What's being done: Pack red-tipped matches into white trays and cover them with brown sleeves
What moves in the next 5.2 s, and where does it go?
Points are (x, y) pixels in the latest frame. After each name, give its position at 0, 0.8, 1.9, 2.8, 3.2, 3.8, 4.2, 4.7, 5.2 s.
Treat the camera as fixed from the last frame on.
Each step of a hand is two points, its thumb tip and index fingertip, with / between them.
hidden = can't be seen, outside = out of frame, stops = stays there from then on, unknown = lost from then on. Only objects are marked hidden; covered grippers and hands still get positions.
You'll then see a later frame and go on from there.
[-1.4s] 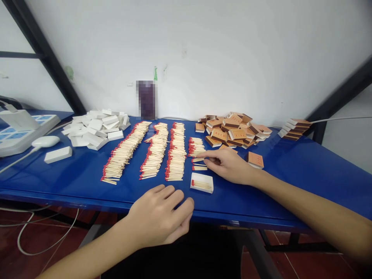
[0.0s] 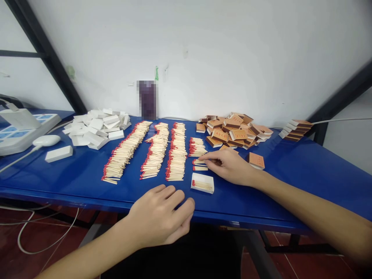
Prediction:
right hand: (206, 162)/(197, 164) (206, 164)/(195, 163) (204, 164)/(197, 163) (198, 168)/(198, 170) (197, 168)/(199, 170) (200, 167)/(197, 170) stops

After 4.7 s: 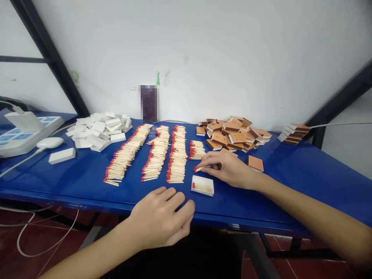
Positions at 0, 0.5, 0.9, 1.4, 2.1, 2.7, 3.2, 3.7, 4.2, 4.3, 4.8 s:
small bunch of red-tipped matches: (200, 168) (200, 169) (201, 168) (202, 169) (200, 181) (201, 178) stops
left hand: (188, 213)/(188, 208) (188, 212)/(188, 208) (188, 212)/(188, 208) (188, 213)/(188, 209) (187, 213)/(188, 208) (187, 213)/(189, 207) (187, 212)/(189, 206) (187, 213)/(189, 207) (187, 212)/(193, 202) (187, 212)/(197, 198) (190, 212)/(199, 195)
right hand: (200, 168)/(196, 172) (202, 169)/(198, 173) (203, 169)/(198, 172) (203, 170)/(200, 171) (201, 181)/(198, 184) (200, 179)/(200, 181) (203, 174)/(203, 178) (201, 173)/(202, 179) (200, 175)/(199, 179) (201, 174)/(199, 178) (203, 176)/(204, 182)

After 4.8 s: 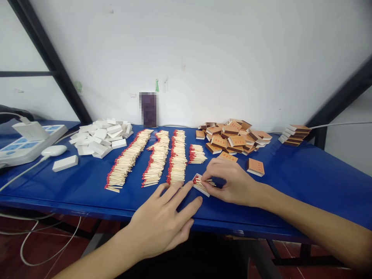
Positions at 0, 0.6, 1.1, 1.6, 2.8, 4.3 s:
left hand: (191, 218)/(200, 200) (192, 221)/(202, 202) (191, 219)/(202, 207) (195, 224)/(200, 205) (195, 223)/(198, 205) (198, 233)/(198, 205)
right hand: (203, 181)/(205, 187) (201, 181)/(199, 184) (207, 180)/(203, 182) (210, 172)/(206, 176) (204, 175)/(202, 176) (204, 166)/(197, 164)

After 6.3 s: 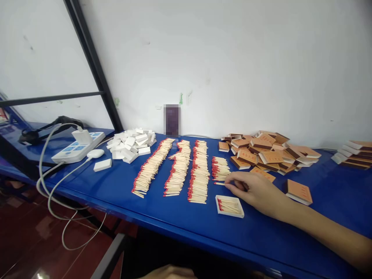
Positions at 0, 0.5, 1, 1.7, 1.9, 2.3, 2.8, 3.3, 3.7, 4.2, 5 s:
right hand: (226, 184)/(228, 188) (226, 184)/(222, 183) (227, 183)/(222, 184) (227, 183)/(220, 181) (227, 184)/(221, 183) (227, 183)/(222, 184) (226, 183)/(224, 186) (223, 184)/(223, 186) (226, 186)/(225, 189) (226, 184)/(223, 187) (225, 185)/(223, 187)

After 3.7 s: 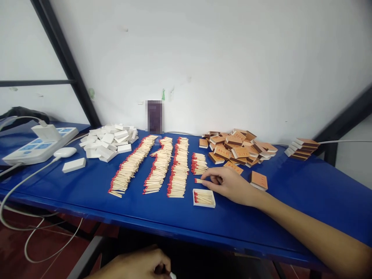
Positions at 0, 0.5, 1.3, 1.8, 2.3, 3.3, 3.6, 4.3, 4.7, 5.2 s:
left hand: outside outside outside outside/(168, 278) outside/(172, 277) stops
right hand: (202, 182)/(202, 184) (202, 179)/(200, 182) (202, 180)/(200, 182) (202, 182)/(201, 184) (205, 177)/(200, 177) stops

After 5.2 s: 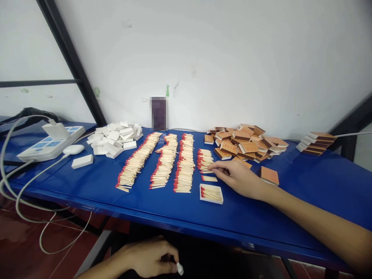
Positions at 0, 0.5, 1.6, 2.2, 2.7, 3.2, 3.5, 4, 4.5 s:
right hand: (212, 169)/(207, 172) (212, 170)/(209, 173) (212, 171)/(209, 175) (211, 172)/(213, 178) (208, 169)/(210, 176) (210, 171)/(209, 178) (209, 171)/(219, 184) (211, 170)/(218, 183) (211, 168)/(216, 181)

